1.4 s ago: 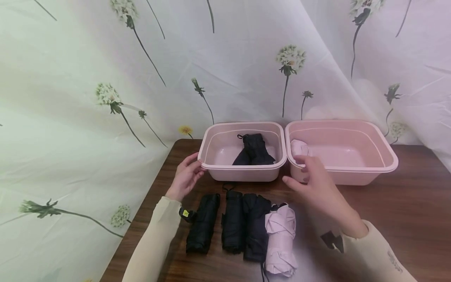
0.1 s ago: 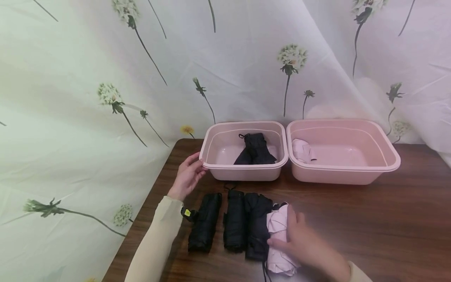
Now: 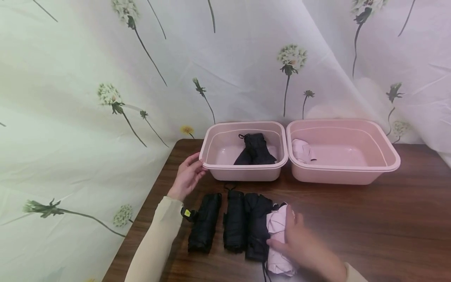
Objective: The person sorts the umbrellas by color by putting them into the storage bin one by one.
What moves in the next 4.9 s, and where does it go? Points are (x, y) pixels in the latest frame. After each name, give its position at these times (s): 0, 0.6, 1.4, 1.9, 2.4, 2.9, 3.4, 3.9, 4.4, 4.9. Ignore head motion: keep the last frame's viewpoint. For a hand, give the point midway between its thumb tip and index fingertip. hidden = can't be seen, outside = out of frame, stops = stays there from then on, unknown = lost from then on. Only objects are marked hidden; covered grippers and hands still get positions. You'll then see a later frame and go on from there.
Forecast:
pink folded umbrella: (281, 240) (285, 239) (287, 239) (289, 238) (290, 237) (293, 233) (302, 219) (312, 202) (319, 192) (331, 172)
right hand: (269, 222) (273, 223) (274, 222) (276, 221) (276, 219) (280, 216) (291, 203) (301, 188) (310, 180) (322, 162)

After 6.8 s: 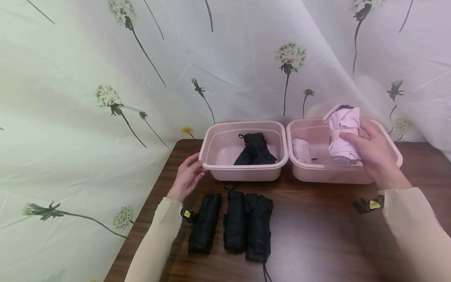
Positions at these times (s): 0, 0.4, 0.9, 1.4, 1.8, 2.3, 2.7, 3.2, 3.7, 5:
pink folded umbrella: (345, 136) (344, 137) (338, 154) stops
right hand: (334, 126) (333, 128) (343, 127) (325, 133) (301, 151) (270, 185) (253, 206) (245, 213) (246, 216) (254, 211)

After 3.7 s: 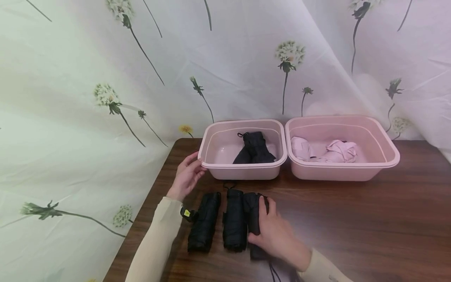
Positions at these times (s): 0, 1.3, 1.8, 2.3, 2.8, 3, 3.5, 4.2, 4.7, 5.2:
black folded umbrella with loose canopy: (259, 226) (264, 223) (264, 223) (266, 215) (269, 199) (268, 188) (270, 175) (272, 151) (269, 139) (260, 136)
right hand: (246, 214) (254, 210) (253, 208) (255, 200) (259, 187) (260, 181) (262, 173) (264, 147) (261, 137) (252, 133)

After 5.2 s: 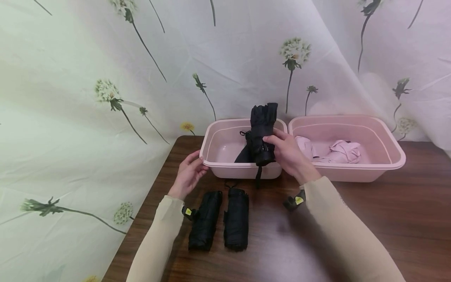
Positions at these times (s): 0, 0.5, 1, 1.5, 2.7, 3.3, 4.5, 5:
black folded umbrella with loose canopy: (263, 135) (254, 130) (251, 130) (227, 149) stops
right hand: (255, 132) (249, 131) (248, 131) (243, 141) (230, 183) (219, 215) (220, 222) (221, 219)

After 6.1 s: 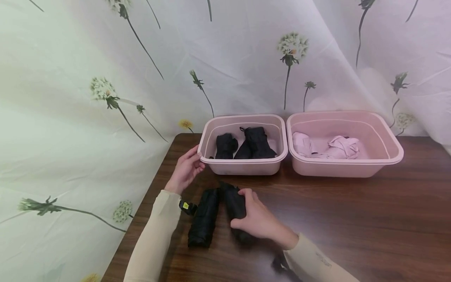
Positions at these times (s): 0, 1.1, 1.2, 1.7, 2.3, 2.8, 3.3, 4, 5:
black folded umbrella: (237, 213) (252, 159) (253, 156) (255, 144) (251, 136) (246, 136) (242, 146) stops
right hand: (226, 205) (246, 154) (248, 151) (250, 139) (248, 131) (242, 133) (240, 136) (239, 139) (215, 183)

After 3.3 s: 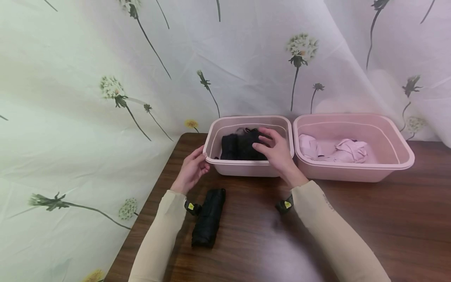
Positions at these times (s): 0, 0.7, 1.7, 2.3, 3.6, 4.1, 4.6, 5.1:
black folded umbrella: (209, 218) (209, 218) (209, 218) (209, 217) (216, 222) (230, 231) (234, 232) (236, 231)
right hand: (246, 137) (246, 140) (221, 183) (206, 224) (204, 227) (218, 230) (225, 232) (226, 232)

